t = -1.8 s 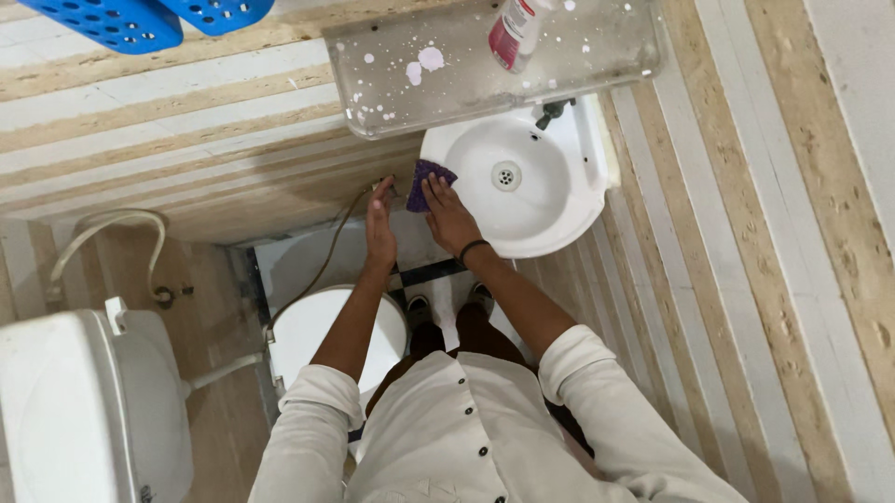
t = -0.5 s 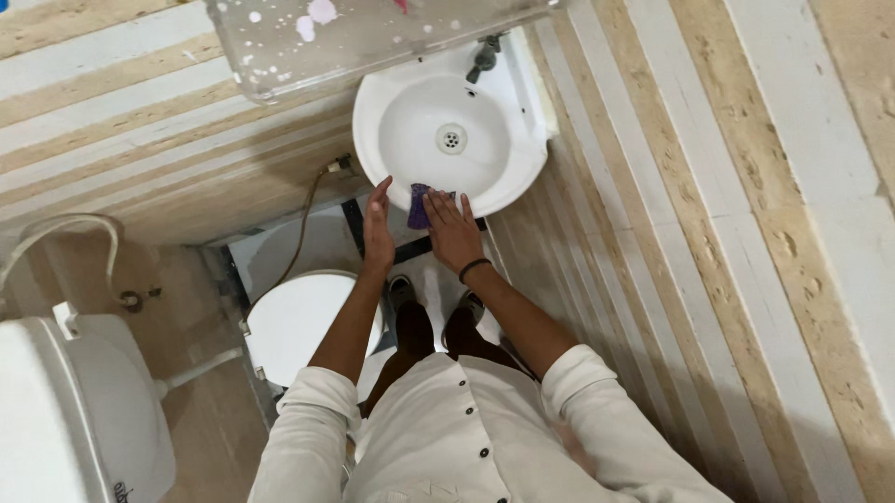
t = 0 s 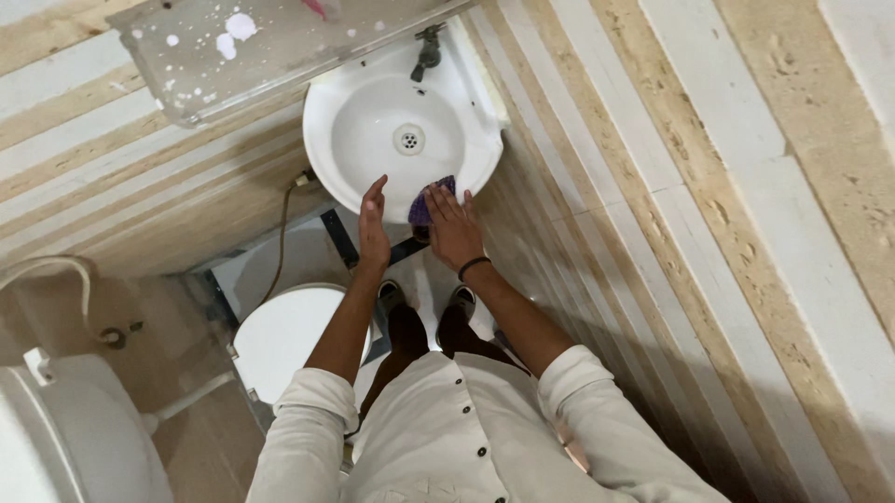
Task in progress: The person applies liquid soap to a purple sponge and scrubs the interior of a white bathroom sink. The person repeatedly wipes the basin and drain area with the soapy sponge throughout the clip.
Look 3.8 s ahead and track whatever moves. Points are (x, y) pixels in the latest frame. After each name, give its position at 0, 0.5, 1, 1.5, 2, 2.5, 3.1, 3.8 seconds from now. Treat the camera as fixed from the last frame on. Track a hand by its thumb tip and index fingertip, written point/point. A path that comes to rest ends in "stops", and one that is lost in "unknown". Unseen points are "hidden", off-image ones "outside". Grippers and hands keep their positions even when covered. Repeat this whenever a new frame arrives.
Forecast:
purple sponge: (432, 201) (454, 178) (458, 166) (458, 167) (450, 181) (460, 162) (449, 167) (436, 181)
left hand: (367, 200)/(381, 178) (380, 188)/(394, 165) stops
right hand: (433, 226)/(428, 191) (451, 204)/(453, 170) (452, 193)/(458, 159) (456, 193)/(455, 157) (449, 206)/(449, 175) (456, 183)/(460, 150) (449, 188)/(443, 171) (435, 194)/(436, 186)

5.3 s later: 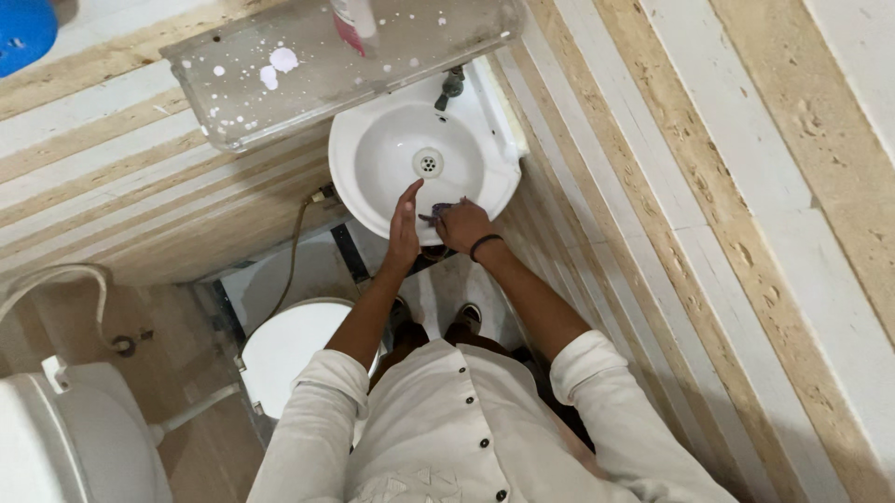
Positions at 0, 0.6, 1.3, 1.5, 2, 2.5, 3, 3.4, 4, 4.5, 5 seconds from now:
purple sponge: (442, 214) (425, 212) (420, 206) (412, 208) (432, 198) (400, 193) (399, 183) (423, 163) (404, 188) (402, 158) (420, 180)
left hand: (407, 202)/(418, 183) (359, 191)/(373, 170) (355, 184)/(371, 165) (359, 182)/(374, 164) (357, 176)/(369, 159) (358, 170)/(361, 152) (363, 171)/(365, 150) (368, 171)/(368, 149) stops
right hand: (437, 222)/(446, 223) (428, 209)/(439, 219) (422, 216)/(430, 218) (418, 219)/(419, 219) (443, 200)/(440, 201) (418, 211)/(397, 201) (418, 195)/(394, 190) (433, 171)/(425, 163) (418, 206)/(396, 199) (424, 176)/(393, 167) (440, 195)/(411, 187)

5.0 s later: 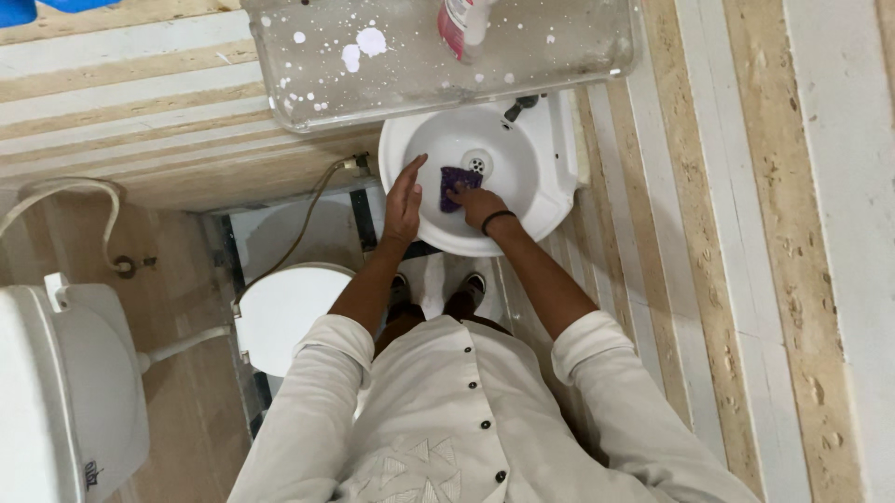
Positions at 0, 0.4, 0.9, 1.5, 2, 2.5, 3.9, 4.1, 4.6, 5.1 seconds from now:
purple sponge: (459, 187) (467, 167) (433, 177) (438, 193) (445, 156) (476, 158) (437, 174) (437, 188) (456, 161) (443, 204)
right hand: (475, 209)/(447, 192) (474, 175)/(465, 164) (440, 206)/(421, 177) (449, 214)/(421, 206) (463, 183)/(431, 161) (482, 178)/(467, 158) (446, 193)/(424, 176) (451, 206)/(429, 199) (462, 170)/(457, 157) (460, 213)/(444, 213)

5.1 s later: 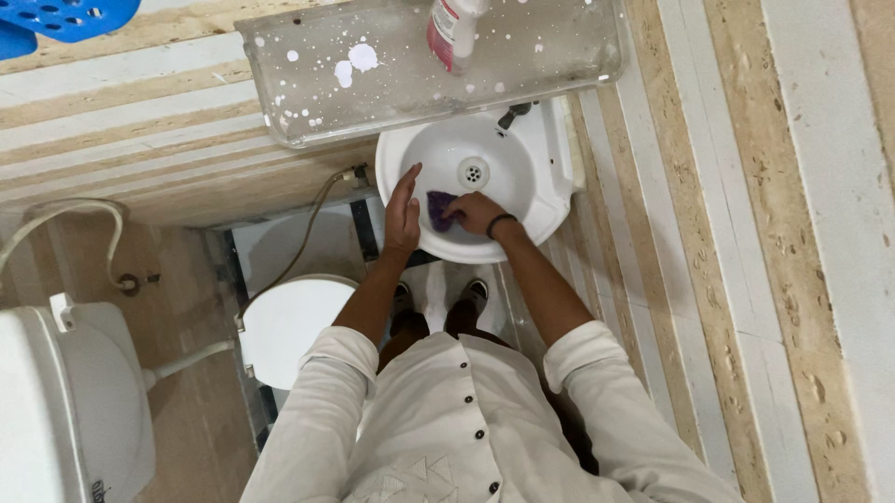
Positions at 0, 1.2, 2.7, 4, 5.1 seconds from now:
purple sponge: (442, 210) (434, 201) (457, 148) (447, 209) (440, 196)
right hand: (459, 218)/(444, 218) (438, 206)/(430, 200) (464, 157)/(453, 150) (454, 212)/(446, 204) (444, 221)/(442, 210)

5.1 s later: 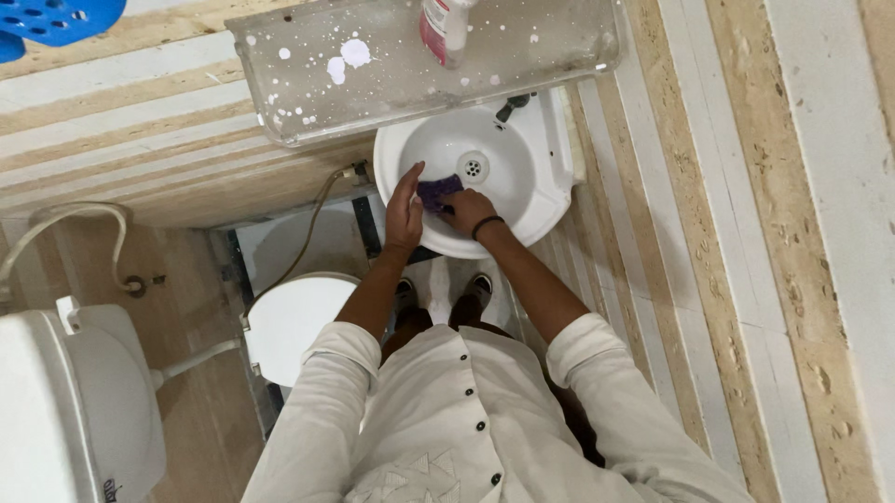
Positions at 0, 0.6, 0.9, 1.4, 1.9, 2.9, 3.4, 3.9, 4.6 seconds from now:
purple sponge: (439, 193) (474, 194) (442, 208) (458, 184) (447, 209) (437, 155) (432, 199) (461, 150) (440, 196)
right hand: (444, 217)/(441, 207) (479, 216)/(478, 206) (455, 225)/(453, 215) (463, 183)/(465, 175) (458, 225)/(453, 215) (447, 172)/(434, 156) (446, 207)/(437, 205) (469, 159)/(466, 148) (456, 213)/(434, 208)

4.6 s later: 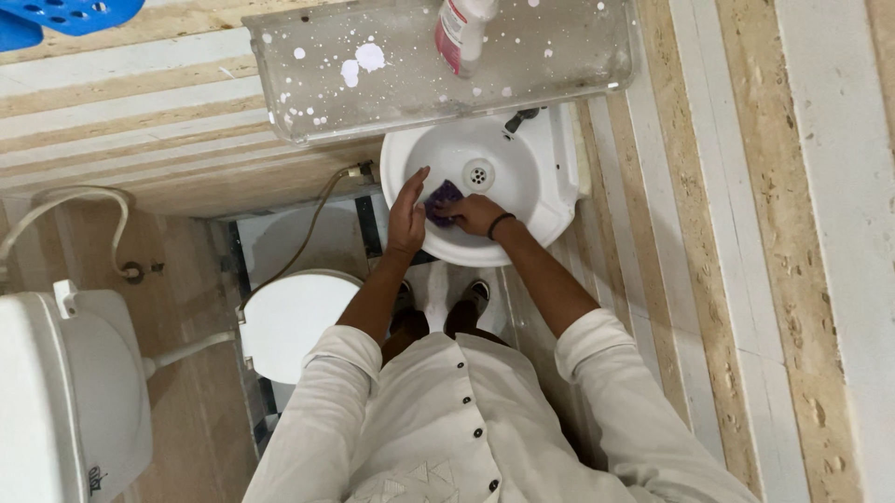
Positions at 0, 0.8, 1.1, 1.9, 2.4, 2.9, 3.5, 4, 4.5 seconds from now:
purple sponge: (443, 203) (480, 157) (492, 168) (454, 200) (491, 186) (486, 163) (471, 177) (474, 165) (487, 171)
right hand: (458, 220)/(437, 214) (474, 164)/(476, 155) (486, 181)/(486, 183) (464, 216)/(461, 210) (498, 199)/(497, 200) (491, 175)/(480, 161) (478, 199)/(459, 182) (484, 182)/(468, 163) (484, 180)/(483, 171)

